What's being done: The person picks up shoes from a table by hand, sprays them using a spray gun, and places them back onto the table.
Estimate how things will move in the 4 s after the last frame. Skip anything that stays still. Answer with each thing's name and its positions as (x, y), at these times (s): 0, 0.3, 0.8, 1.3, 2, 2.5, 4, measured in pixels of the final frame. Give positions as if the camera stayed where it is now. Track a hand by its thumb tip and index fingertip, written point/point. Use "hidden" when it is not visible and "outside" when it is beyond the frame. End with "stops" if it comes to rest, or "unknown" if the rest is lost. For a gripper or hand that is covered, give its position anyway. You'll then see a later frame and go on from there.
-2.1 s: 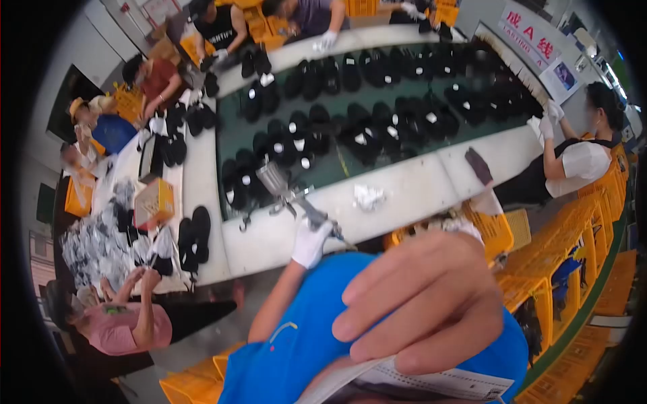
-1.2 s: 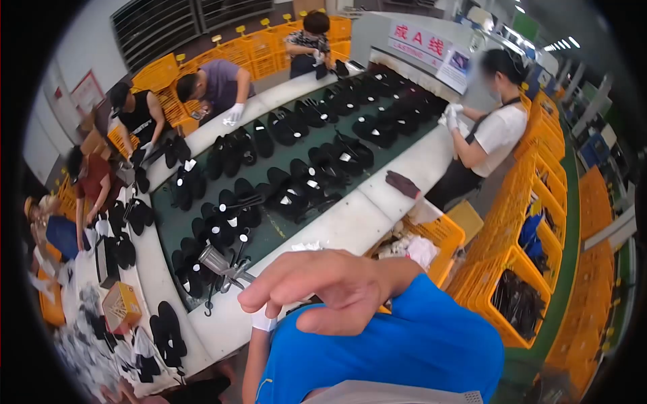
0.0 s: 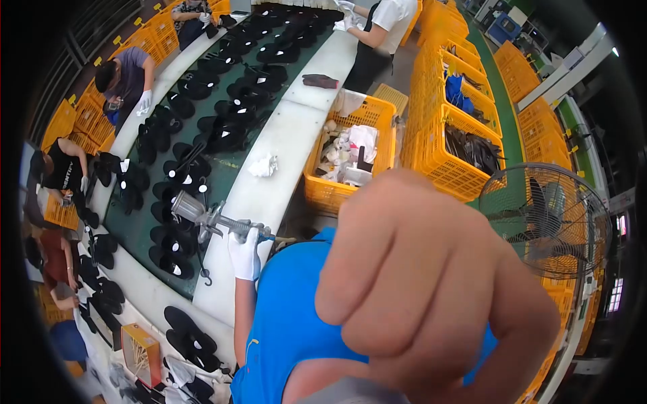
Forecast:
metal spray gun: (210, 219) (211, 220) (204, 221) (202, 225) (257, 211) (304, 206) (245, 222)
left hand: (256, 229)/(250, 221) (256, 231)/(248, 223) (248, 228)/(240, 220) (246, 232)/(241, 227) (297, 240)/(292, 227) (249, 290)/(239, 287) (200, 343)/(199, 345)
right hand: (447, 392)/(463, 403) (383, 367)/(343, 338) (338, 371)/(297, 353) (250, 252)/(254, 236) (267, 230)/(264, 232) (316, 221)/(310, 216) (258, 239)/(258, 234)

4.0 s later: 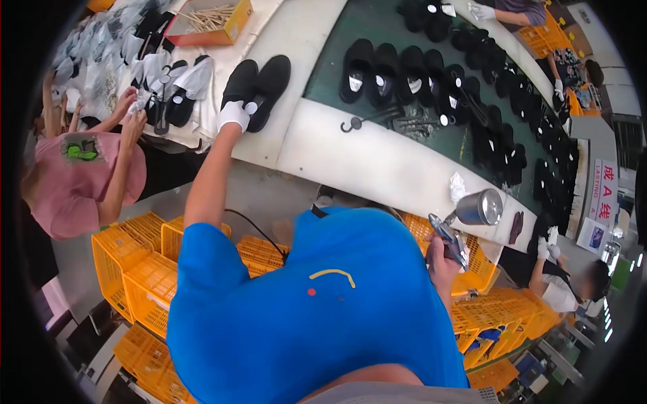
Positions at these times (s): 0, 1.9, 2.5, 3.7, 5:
metal spray gun: (451, 224) (454, 227) (441, 227) (328, 142) (337, 176)
black loafer with rectangular label: (239, 89) (296, 141) (271, 142) (298, 153) (297, 146)
black loafer with round sticker: (268, 91) (364, 142) (339, 142) stops
left hand: (247, 106)/(244, 103) (285, 159)/(301, 149) (256, 153)/(278, 148) (276, 147)/(305, 151) (285, 150)/(310, 147)
right hand: (433, 238)/(437, 236) (443, 245)/(440, 243) (430, 245)/(430, 240) (316, 159)/(326, 162) (331, 200)/(340, 197)

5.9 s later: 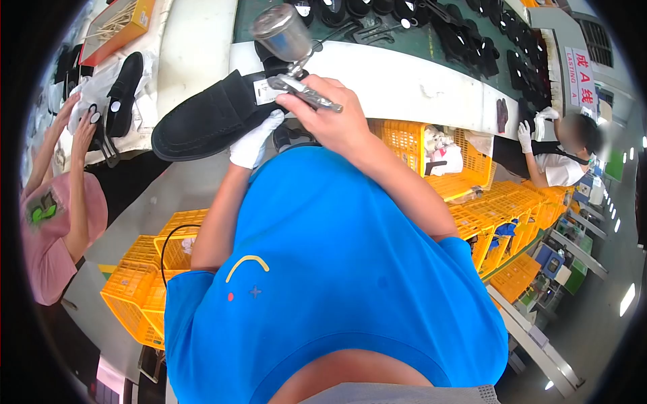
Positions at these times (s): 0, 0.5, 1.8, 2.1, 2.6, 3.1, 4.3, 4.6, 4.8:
metal spray gun: (293, 75) (334, 75) (271, 91) (282, 89) (318, 79) (337, 81) (378, 69) (335, 68) (295, 70)
black loafer with rectangular label: (222, 114) (222, 113) (273, 83) (262, 92) (217, 104) (228, 77) (223, 62) stops
black loafer with round sticker: (269, 56) (269, 56) (269, 56) (269, 56) (269, 56) (269, 56) (295, 66) (283, 69) (264, 80)
left hand: (282, 114)/(271, 91) (274, 114)/(268, 101) (273, 119)/(277, 101) (257, 95)/(270, 86) (257, 115)/(253, 103) (210, 78)/(223, 81) (264, 110)/(285, 108) (245, 107)/(277, 103) (234, 110)/(268, 106)
right hand: (283, 101)/(297, 96) (318, 97)/(333, 101) (269, 117)/(270, 117) (280, 117)/(282, 117) (306, 100)/(320, 100) (325, 96)/(330, 107) (373, 82)/(373, 91) (334, 92)/(344, 95) (287, 94)/(301, 91)

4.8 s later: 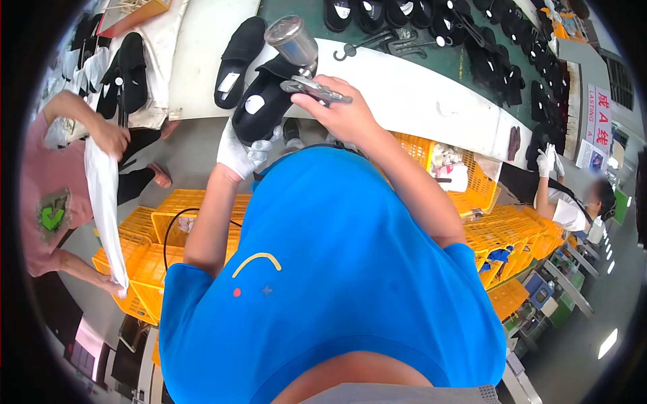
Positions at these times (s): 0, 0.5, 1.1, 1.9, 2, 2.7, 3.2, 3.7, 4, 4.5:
metal spray gun: (306, 77) (281, 79) (271, 84) (251, 110) (257, 113) (404, 94) (370, 64) (311, 56) (314, 55) (353, 62)
black loafer with round sticker: (267, 96) (239, 119) (233, 123) (237, 114) (235, 116) (320, 65) (257, 71) (240, 74) (238, 76) (247, 79)
left hand: (242, 106)/(276, 107) (229, 114)/(261, 112) (229, 114)/(263, 113) (231, 112)/(253, 106) (232, 111)/(253, 109) (345, 82)/(356, 78) (319, 77)/(312, 66) (312, 77)/(302, 61) (312, 76)/(302, 61) (316, 82)/(303, 63)
right hand: (295, 101)/(310, 99) (269, 103)/(287, 95) (262, 107)/(281, 99) (249, 138)/(267, 125) (255, 141)/(273, 128) (378, 113)/(386, 112) (352, 82)/(363, 84) (294, 77)/(312, 76) (293, 76)/(312, 73) (331, 76)/(346, 79)

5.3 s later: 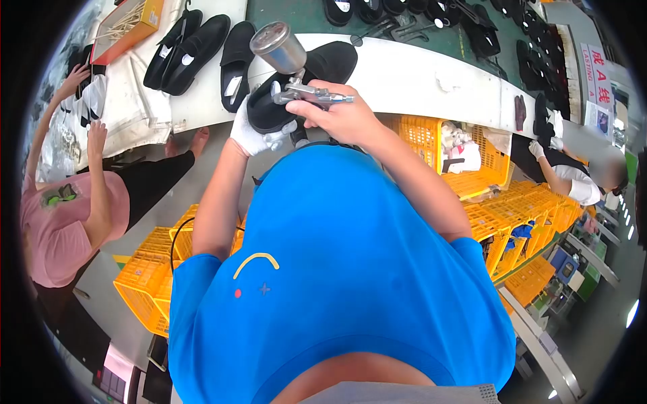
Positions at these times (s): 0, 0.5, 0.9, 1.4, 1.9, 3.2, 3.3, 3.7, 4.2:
metal spray gun: (295, 84) (348, 75) (344, 74) (349, 76) (372, 75) (459, 79) (458, 78) (455, 75) (447, 67)
black loafer with rectangular label: (237, 66) (237, 66) (237, 66) (237, 66) (250, 33) outside outside outside outside
black loafer with round sticker: (303, 83) (255, 74) (250, 73) (269, 65) (271, 61) outside outside outside outside
left hand: (256, 90)/(284, 85) (301, 98)/(300, 88) (306, 101)/(300, 84) (245, 89)/(260, 89) (260, 76)/(243, 70) (296, 1)/outside (299, 4)/outside outside (242, 25)/(240, 16)
right hand: (290, 107)/(302, 110) (334, 93)/(340, 101) (331, 92)/(345, 95) (340, 91)/(347, 102) (364, 92)/(369, 103) (457, 88)/(452, 95) (456, 87)/(451, 94) (453, 84)/(450, 91) (441, 78)/(436, 84)

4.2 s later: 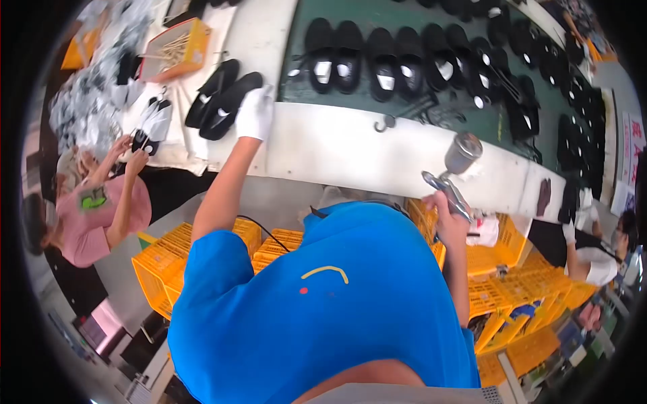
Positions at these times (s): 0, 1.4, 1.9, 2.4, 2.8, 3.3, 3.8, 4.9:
metal spray gun: (447, 178) (460, 229) (419, 220) (347, 226) (274, 175) (274, 173) (262, 198) (306, 197)
black loafer with rectangular label: (211, 93) (283, 137) (288, 176) (260, 193) (259, 181) (259, 190) (263, 186) (237, 191)
black loafer with round sticker: (229, 105) (334, 153) (291, 174) stops
left hand: (270, 98)/(268, 87) (293, 145)/(293, 141) (279, 169)/(292, 172) (248, 168)/(272, 164) (236, 182)/(266, 182) (237, 188)/(266, 188) (240, 187)/(264, 188) (279, 195)/(278, 181)
right hand: (436, 191)/(432, 194) (448, 245)/(442, 238) (407, 234)/(403, 235) (332, 232)/(340, 233) (264, 199)/(279, 188) (267, 195)/(280, 183) (258, 222)/(272, 205) (291, 216)/(307, 212)

